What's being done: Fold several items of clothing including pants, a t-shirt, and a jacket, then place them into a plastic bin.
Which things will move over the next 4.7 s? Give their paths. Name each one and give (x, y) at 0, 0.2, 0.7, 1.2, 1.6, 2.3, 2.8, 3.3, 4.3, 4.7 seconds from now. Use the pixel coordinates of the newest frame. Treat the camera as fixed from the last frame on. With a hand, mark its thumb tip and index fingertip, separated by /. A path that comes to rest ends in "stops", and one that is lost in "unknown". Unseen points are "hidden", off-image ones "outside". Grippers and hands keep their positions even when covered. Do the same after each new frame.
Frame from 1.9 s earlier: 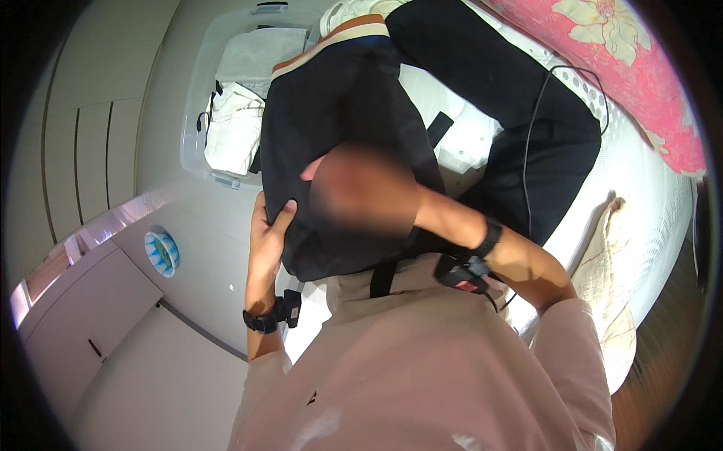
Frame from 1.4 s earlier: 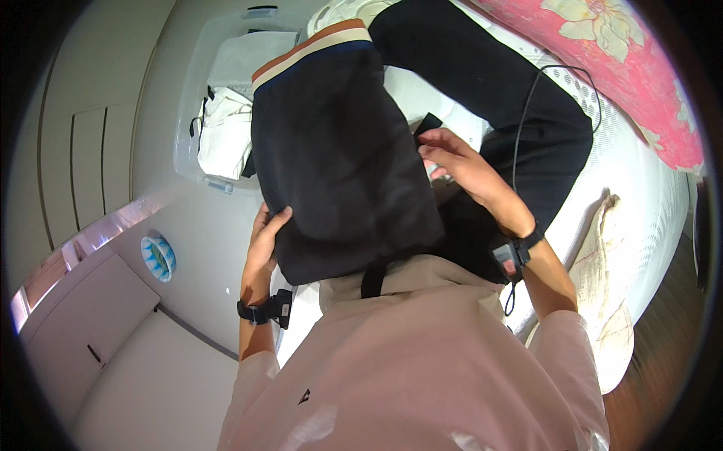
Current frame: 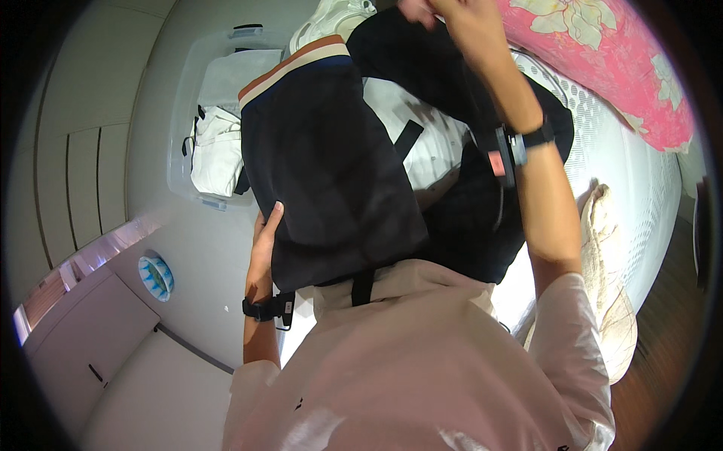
folded black garment with orange and cream striped hem: (328, 167) (335, 162) (324, 167) (313, 188) (225, 254) (125, 108) (240, 84) stops
left hand: (279, 197)/(281, 198) (280, 198)/(285, 198) (263, 188)/(268, 179) (266, 231)/(249, 185) (149, 310)/(129, 264) (87, 151)/(85, 140) (263, 132)/(265, 131) (247, 124)/(253, 118) (292, 105)/(289, 89) (292, 105)/(289, 89)
right hand: outside outside (377, 143)/(391, 132) (389, 155)/(387, 135) (405, 156)/(400, 137) (413, 161)/(406, 142) (409, 166)/(402, 158) (465, 168)/(455, 161) (473, 364)/(453, 381) (490, 370)/(486, 376)

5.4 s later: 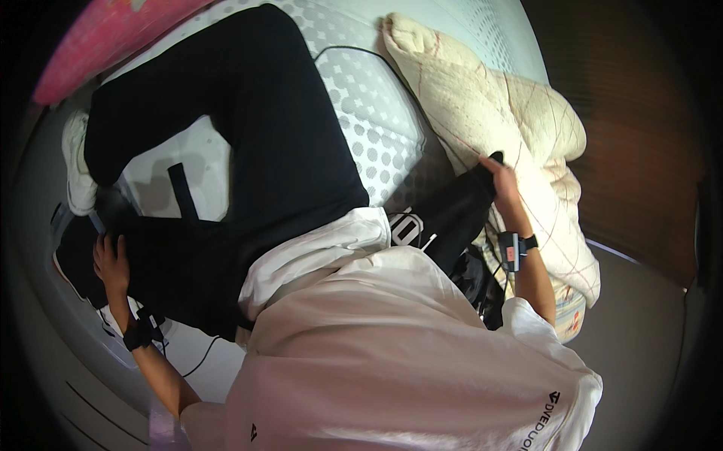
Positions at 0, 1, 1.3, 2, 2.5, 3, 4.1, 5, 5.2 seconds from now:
black sweatpants with white prints: (447, 216) (206, 113) (232, 102) (201, 173) (228, 160) (197, 186) (180, 160) (209, 180) (231, 200)
left hand: (119, 236)/(109, 229) (127, 234)/(116, 226) (149, 219)/(143, 196) (170, 286)/(118, 256) (195, 292)/(162, 260) (100, 297)/(87, 281) (135, 310)/(126, 315) (209, 354)/(198, 348) (270, 371)/(274, 371)
right hand: (484, 154)/(477, 156) (328, 158)/(336, 117) (300, 47)/(314, 66) (226, 113)/(206, 102) outside outside outside (399, 83)/(384, 79) (377, 71)/(366, 72)

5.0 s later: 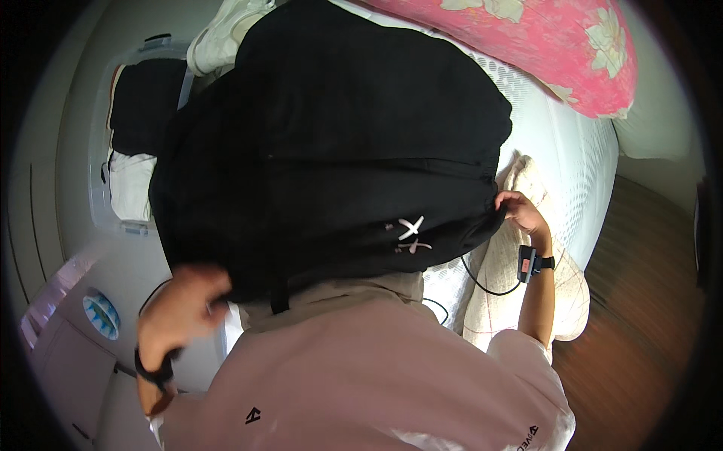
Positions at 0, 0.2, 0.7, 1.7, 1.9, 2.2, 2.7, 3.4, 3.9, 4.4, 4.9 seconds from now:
black sweatpants with white prints: (333, 163) (328, 191) (336, 182) (336, 171) (337, 167) (336, 165) (338, 166) (328, 167) (334, 173) (332, 166) (334, 167)
left hand: (223, 302)/(217, 290) (267, 354)/(264, 354) (174, 162)/(152, 151) (188, 138)/(176, 112) (208, 147)/(199, 117) (206, 131)/(197, 118) (291, 253)/(282, 213) (234, 271)/(196, 230) (211, 336)/(212, 317) (214, 316)/(214, 309) (219, 327)/(216, 339)
right hand: (503, 215)/(497, 204) (493, 191)/(485, 184) (508, 135)/(484, 134) (495, 87)/(497, 86) (479, 71)/(479, 80) (501, 51)/(505, 61) (499, 137)/(488, 132) (513, 160)/(511, 165) (515, 159)/(520, 173) (487, 153)/(477, 156) (488, 152)/(474, 148)

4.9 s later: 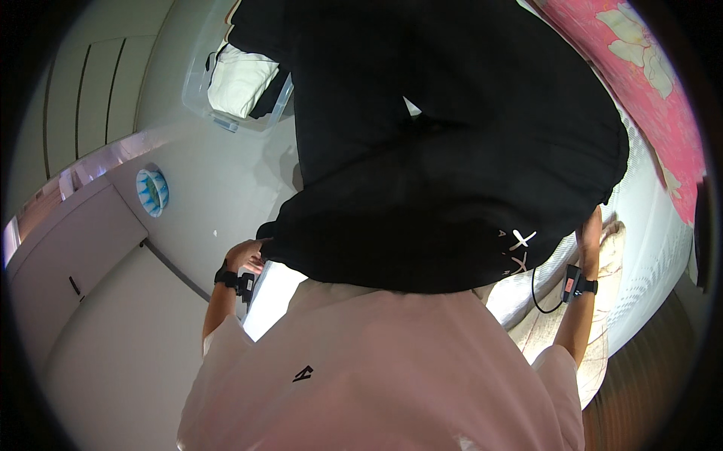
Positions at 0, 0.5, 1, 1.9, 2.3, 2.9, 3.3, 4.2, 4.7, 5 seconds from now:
black sweatpants with white prints: (452, 141) (440, 140) (424, 156) (421, 154) (412, 129) (417, 162) (427, 152) (430, 150) (433, 122) (433, 122)
left hand: (268, 243)/(258, 254) (192, 202)/(194, 195) (143, 204)/(147, 209) (124, 224)/(126, 223) (182, 247)/(187, 244) (127, 243)/(127, 234) (212, 276)/(214, 274) (89, 227)/(92, 221) (211, 145)/(216, 150) (271, 39)/(282, 54)
right hand: (591, 197)/(580, 186) (592, 194)/(582, 183) (638, 224)/(629, 219) (644, 225)/(644, 212) (605, 213)/(603, 204) (632, 221)/(628, 217) (624, 209)/(622, 205) (615, 247)/(615, 244) (597, 228)/(598, 217) (616, 168)/(625, 150)

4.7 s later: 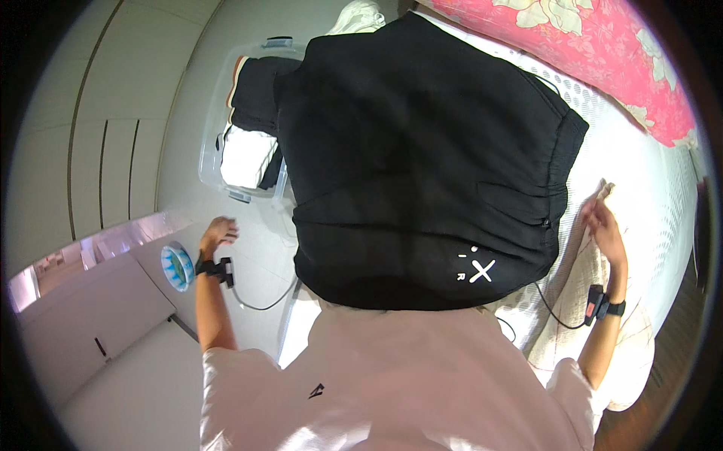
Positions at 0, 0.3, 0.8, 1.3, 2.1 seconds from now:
black sweatpants with white prints: (412, 167) (412, 167) (415, 176) (407, 171) (415, 187)
left hand: (229, 217)/(233, 222) (268, 120)/(279, 133) (301, 92)/(303, 105) (227, 103)/(233, 96) (277, 164)/(283, 161)
right hand: (589, 216)/(587, 205) (582, 149)/(586, 127) (570, 147)/(573, 140) (569, 146)/(570, 138) (576, 146)/(575, 134)

